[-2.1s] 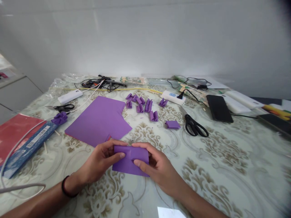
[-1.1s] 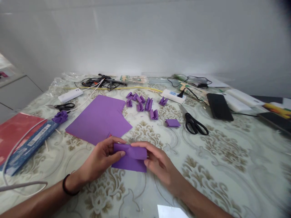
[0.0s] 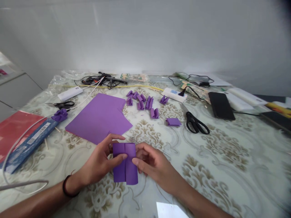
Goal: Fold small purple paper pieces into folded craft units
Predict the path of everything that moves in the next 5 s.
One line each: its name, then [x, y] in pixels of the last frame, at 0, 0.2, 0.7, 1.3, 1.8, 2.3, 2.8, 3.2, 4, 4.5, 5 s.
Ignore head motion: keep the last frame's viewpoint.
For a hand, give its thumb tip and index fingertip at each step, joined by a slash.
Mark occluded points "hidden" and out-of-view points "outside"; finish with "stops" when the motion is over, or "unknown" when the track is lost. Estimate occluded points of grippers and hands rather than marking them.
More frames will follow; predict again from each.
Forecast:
purple paper piece: [125, 163] [125, 164] [126, 167] [126, 168] [126, 163] [126, 162] [127, 168] [129, 171] [126, 162] [124, 158] [122, 151]
left hand: [127, 154]/[123, 141] [128, 155]/[125, 144] [129, 156]/[124, 161] [131, 159]/[133, 165] [129, 156]/[131, 165] [130, 161]/[132, 167] [131, 164]/[129, 172] [132, 170]/[127, 176] [130, 159]/[129, 168] [128, 153]/[129, 161] [125, 147]/[121, 157]
right hand: [131, 159]/[132, 155] [129, 160]/[139, 166] [130, 159]/[140, 168] [130, 158]/[142, 168] [128, 161]/[137, 172] [129, 160]/[137, 171] [132, 157]/[142, 167] [132, 156]/[144, 167] [131, 158]/[142, 172] [128, 163]/[138, 177] [131, 157]/[139, 170]

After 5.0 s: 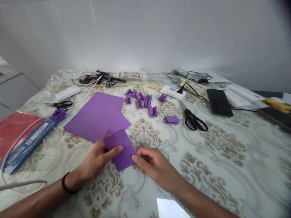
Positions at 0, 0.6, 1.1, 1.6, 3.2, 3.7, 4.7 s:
purple paper piece: [120, 150] [122, 153] [124, 168] [124, 169] [124, 169] [125, 163] [122, 154]
left hand: [123, 146]/[119, 155] [124, 149]/[123, 156] [128, 163]/[130, 167] [130, 166]/[139, 169] unknown
right hand: [129, 155]/[138, 168] [131, 154]/[141, 169] [129, 162]/[142, 178] [130, 158]/[143, 178] [130, 156]/[144, 179] [127, 161]/[144, 176] [128, 161]/[145, 180]

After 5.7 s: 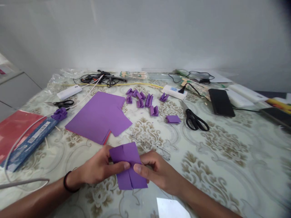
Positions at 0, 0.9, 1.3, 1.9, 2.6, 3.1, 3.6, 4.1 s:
purple paper piece: [128, 166] [127, 171] [124, 169] [126, 176] [125, 179] [127, 171] stops
left hand: [130, 163]/[126, 171] [131, 168]/[129, 174] [130, 165]/[129, 174] [131, 173]/[131, 182] [129, 177]/[130, 183] [130, 168]/[127, 175] [129, 163]/[118, 168] [129, 159]/[117, 165]
right hand: [132, 168]/[151, 179] [128, 170]/[151, 181] [134, 167]/[144, 185] [131, 162]/[144, 183] [133, 158]/[144, 181] [133, 155]/[145, 175] [130, 161]/[149, 172] [128, 163]/[148, 173]

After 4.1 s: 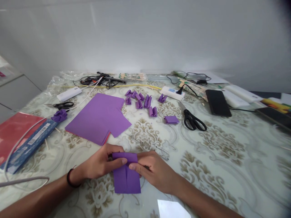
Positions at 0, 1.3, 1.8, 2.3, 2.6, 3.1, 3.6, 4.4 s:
purple paper piece: [126, 173] [131, 167] [129, 170] [125, 161] [125, 161] [126, 157] [123, 150] [122, 149]
left hand: [128, 159]/[117, 165] [129, 160]/[124, 165] [128, 157]/[126, 167] [121, 148]/[119, 158] [121, 148]/[117, 159] [125, 153]/[124, 149] [120, 145]/[119, 137] [119, 144]/[119, 137]
right hand: [128, 164]/[147, 172] [134, 155]/[136, 161] [135, 159]/[139, 167] [140, 152]/[145, 160] [139, 150]/[145, 157] [133, 153]/[141, 161] [137, 149]/[141, 157] [138, 148]/[140, 155]

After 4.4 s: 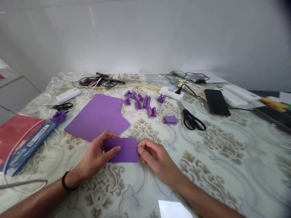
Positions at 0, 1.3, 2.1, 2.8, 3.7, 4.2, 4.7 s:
purple paper piece: [121, 150] [122, 151] [123, 152] [128, 150] [127, 156] [129, 158] [129, 163]
left hand: [118, 145]/[118, 138] [120, 147]/[120, 140] [121, 148]/[121, 142] [123, 147]/[120, 158] [126, 154]/[125, 159] [126, 153]/[127, 160] unknown
right hand: [137, 148]/[140, 156] [133, 152]/[142, 162] [134, 151]/[142, 162] [136, 147]/[143, 157] [130, 156]/[133, 161] [132, 154]/[141, 164] [132, 153]/[135, 159]

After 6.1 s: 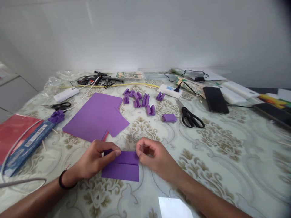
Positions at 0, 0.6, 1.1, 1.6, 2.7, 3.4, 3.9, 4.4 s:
purple paper piece: [121, 165] [127, 169] [132, 173] [132, 163] [121, 170] [122, 154] [123, 161] [125, 156]
left hand: [120, 150]/[119, 160] [125, 158]/[128, 161] [125, 164]/[122, 166] [118, 149]/[114, 151] [124, 158]/[119, 165] [119, 144]/[117, 147] [127, 160]/[126, 164] [125, 154]/[123, 156]
right hand: [136, 154]/[140, 155] [128, 159]/[132, 163] [131, 163]/[132, 166] [135, 151]/[138, 154] [133, 160]/[135, 163] [130, 154]/[140, 161] [128, 155]/[137, 160] [129, 166]/[136, 167]

